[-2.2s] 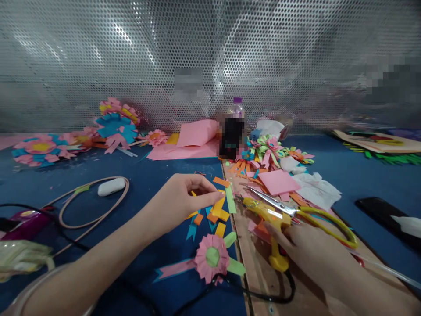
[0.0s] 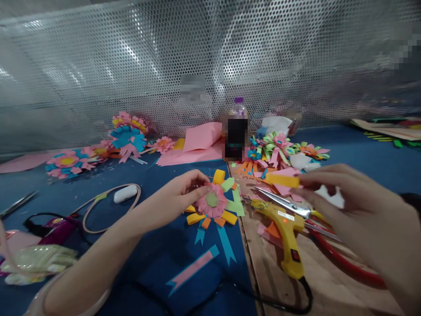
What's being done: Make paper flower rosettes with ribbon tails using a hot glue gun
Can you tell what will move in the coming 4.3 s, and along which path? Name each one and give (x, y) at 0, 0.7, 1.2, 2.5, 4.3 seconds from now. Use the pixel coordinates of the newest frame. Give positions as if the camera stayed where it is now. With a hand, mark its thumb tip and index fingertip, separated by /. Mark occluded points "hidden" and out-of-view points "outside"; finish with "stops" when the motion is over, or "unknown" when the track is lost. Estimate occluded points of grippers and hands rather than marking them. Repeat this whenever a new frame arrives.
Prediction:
pink paper flower with green center: (212, 200) (225, 213) (226, 217) (235, 222) (251, 213)
yellow paper loop: (282, 181) (259, 212) (260, 217) (260, 210) (280, 244)
left hand: (213, 188)/(212, 189) (226, 201)/(224, 199) (227, 205)/(225, 203) (233, 211)/(223, 214) (221, 222)/(238, 230)
right hand: (301, 190)/(299, 185) (277, 219)/(272, 214) (274, 224)/(267, 216) (270, 214)/(268, 207) (306, 246)/(286, 242)

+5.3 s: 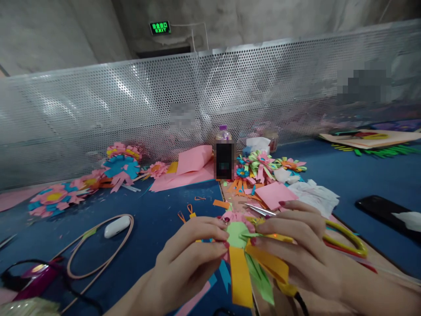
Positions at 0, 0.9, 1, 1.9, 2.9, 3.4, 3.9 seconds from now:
pink paper flower with green center: (237, 233) (239, 244) (238, 235) (234, 231) (234, 228) (233, 229) (238, 239)
yellow paper loop: (268, 262) (267, 239) (264, 235) (250, 214) (246, 207) (246, 207) (264, 267)
left hand: (221, 257)/(230, 255) (227, 246)/(233, 244) (228, 238)/(228, 236) (230, 228)/(224, 228) (230, 228)/(222, 228) (229, 229)/(220, 228) (225, 241)/(226, 241)
right hand: (274, 246)/(255, 245) (259, 241)/(255, 239) (256, 234)/(251, 231) (238, 223)/(234, 210) (235, 217)/(237, 214) (235, 218)/(238, 219) (254, 253)/(250, 248)

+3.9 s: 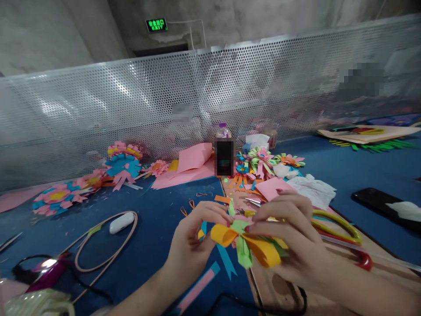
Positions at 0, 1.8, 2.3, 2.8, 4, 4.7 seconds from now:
pink paper flower with green center: (239, 227) (245, 242) (244, 238) (245, 244) (236, 229) (232, 224)
yellow paper loop: (264, 251) (272, 284) (284, 261) (282, 256) (249, 207) (241, 202)
left hand: (228, 230)/(229, 229) (229, 248)/(237, 253) (233, 248)/(238, 244) (236, 253)/(243, 243) (236, 224)/(229, 222) (230, 219)/(224, 219)
right hand: (255, 239)/(251, 235) (270, 260)/(250, 251) unknown

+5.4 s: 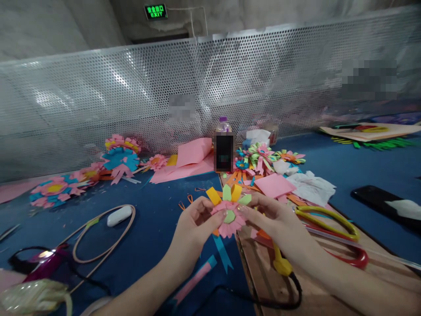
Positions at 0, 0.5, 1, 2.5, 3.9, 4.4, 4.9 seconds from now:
yellow hot glue gun: (280, 256) (280, 256) (280, 256) (280, 256) (280, 256) (280, 256) (264, 231)
pink paper flower with green center: (229, 216) (230, 221) (228, 228) (226, 232) (208, 202) (211, 207) (211, 207)
yellow paper loop: (236, 193) (238, 197) (234, 203) (230, 205) (215, 184) (216, 193) (216, 195)
left hand: (226, 213)/(214, 215) (233, 217)/(228, 206) (232, 213)/(229, 207) (230, 215)/(227, 212) (192, 191)/(199, 189) (191, 211)/(198, 209) (188, 207)/(194, 204)
right hand: (240, 206)/(244, 215) (241, 209)/(253, 224) (240, 215)/(248, 227) (231, 227)/(238, 227) (213, 188)/(213, 186) (214, 189)/(217, 187) (271, 234)/(293, 248)

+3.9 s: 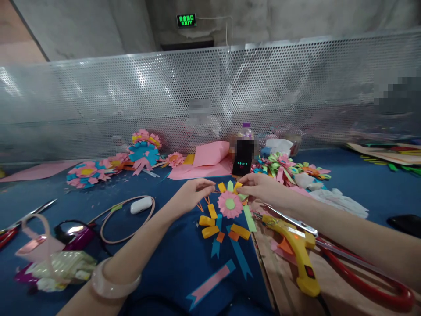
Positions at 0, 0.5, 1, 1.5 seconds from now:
yellow paper loop: (237, 187) (235, 196) stops
left hand: (215, 190)/(219, 189) (208, 210)/(216, 209) (207, 205)/(212, 203) (207, 209)/(212, 209)
right hand: (235, 190)/(235, 188) (233, 191)/(235, 190) (293, 247)/(318, 266) unknown

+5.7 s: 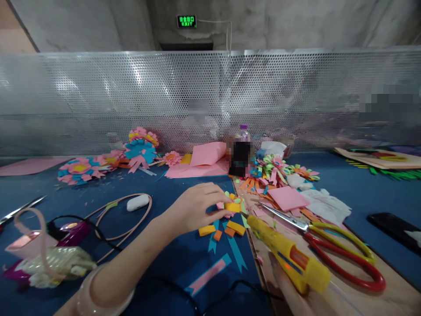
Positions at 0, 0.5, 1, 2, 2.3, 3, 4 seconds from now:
pink paper flower with green center: (227, 202) (227, 202) (227, 202) (227, 202) (227, 202) (221, 207) (236, 205)
yellow paper loop: hidden hidden hidden (232, 197) (232, 197) (229, 191) (246, 181)
yellow paper loop: (232, 207) (233, 207) (233, 211) (209, 191) (209, 192) (208, 192) (215, 184)
left hand: (232, 213)/(232, 206) (232, 214)/(232, 205) (231, 216)/(233, 209) (206, 192)/(208, 187) (206, 192)/(209, 188) (203, 190)/(209, 187) (209, 187)/(215, 178)

